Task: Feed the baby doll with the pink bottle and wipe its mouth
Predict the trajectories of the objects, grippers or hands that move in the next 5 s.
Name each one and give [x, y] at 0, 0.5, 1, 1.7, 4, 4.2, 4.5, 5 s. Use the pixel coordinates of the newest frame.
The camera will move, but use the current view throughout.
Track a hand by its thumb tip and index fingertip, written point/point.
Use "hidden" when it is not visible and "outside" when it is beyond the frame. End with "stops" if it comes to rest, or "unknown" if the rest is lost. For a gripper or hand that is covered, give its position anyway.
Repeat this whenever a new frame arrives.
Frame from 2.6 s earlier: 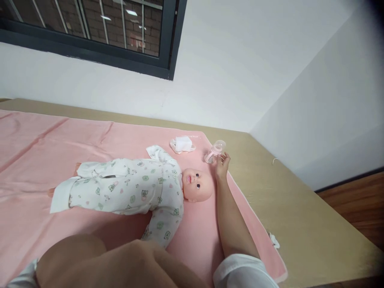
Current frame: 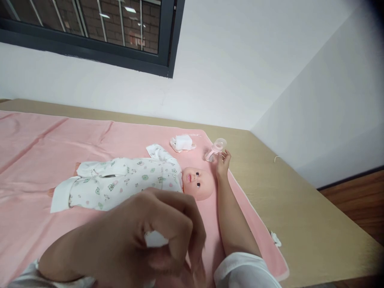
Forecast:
pink baby bottle: [215, 152] [214, 152] [214, 150] [199, 139] [117, 145] [117, 144] [119, 147] [119, 147]
clear bottle cap: [221, 144] [220, 145] [220, 145] [212, 127] [208, 158] [208, 158] [208, 158] hidden
left hand: [185, 263]/[148, 270] [175, 196]/[184, 210] [181, 193]/[182, 191] [177, 156]/[178, 144] [120, 148]/[116, 139] [120, 149]/[112, 134] [130, 135]/[115, 114] [198, 167]/[196, 170]
right hand: [220, 153]/[225, 149] [211, 148]/[226, 142] [207, 153]/[223, 143] [194, 144]/[206, 125] [202, 159]/[215, 153] [202, 159]/[215, 153] [212, 154]/[219, 151] [211, 153]/[205, 155]

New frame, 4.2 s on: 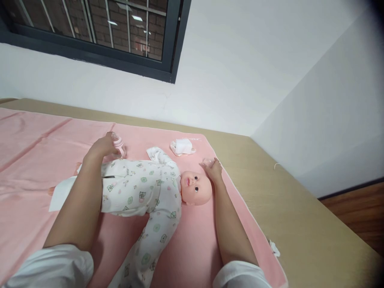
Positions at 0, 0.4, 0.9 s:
left hand: [120, 151]/[114, 135] [132, 137]/[118, 117] [197, 171]/[195, 174]
right hand: [201, 163]/[214, 158] [211, 158]/[219, 156] [211, 158]/[204, 159]

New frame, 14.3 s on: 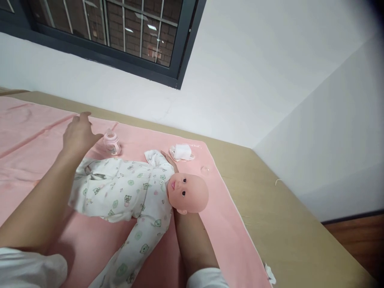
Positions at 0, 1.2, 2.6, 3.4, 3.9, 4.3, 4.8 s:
baby doll in patterned onesie: [130, 190] [133, 198] [139, 199] [137, 195] stops
white wipe: [182, 151] [182, 151] [182, 151] [203, 168] [187, 217] [174, 188] [173, 196]
left hand: [103, 134]/[91, 114] [199, 172]/[191, 187] [200, 179]/[193, 184] [186, 159]/[184, 163] [179, 200]/[188, 187] [176, 183]/[176, 182] [177, 188]/[172, 187]

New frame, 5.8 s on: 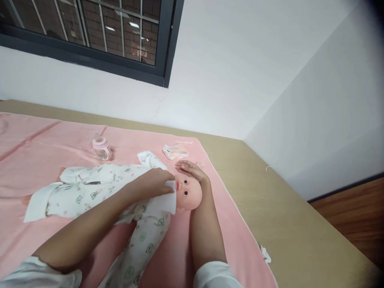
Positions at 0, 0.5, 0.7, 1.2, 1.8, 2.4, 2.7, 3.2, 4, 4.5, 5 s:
white wipe: [167, 198] [168, 193] [169, 188] [171, 180] [172, 190] [172, 191] [171, 203] [170, 202] [169, 193] [170, 189] [170, 190]
left hand: [168, 188]/[163, 188] [170, 181]/[164, 183] [170, 178]/[170, 183] [167, 173]/[176, 176] [169, 181]/[174, 187] [169, 177]/[175, 180] [169, 190]/[171, 193] [170, 187]/[166, 190] [163, 180]/[169, 184] [166, 176]/[174, 180] [167, 184]/[180, 190]

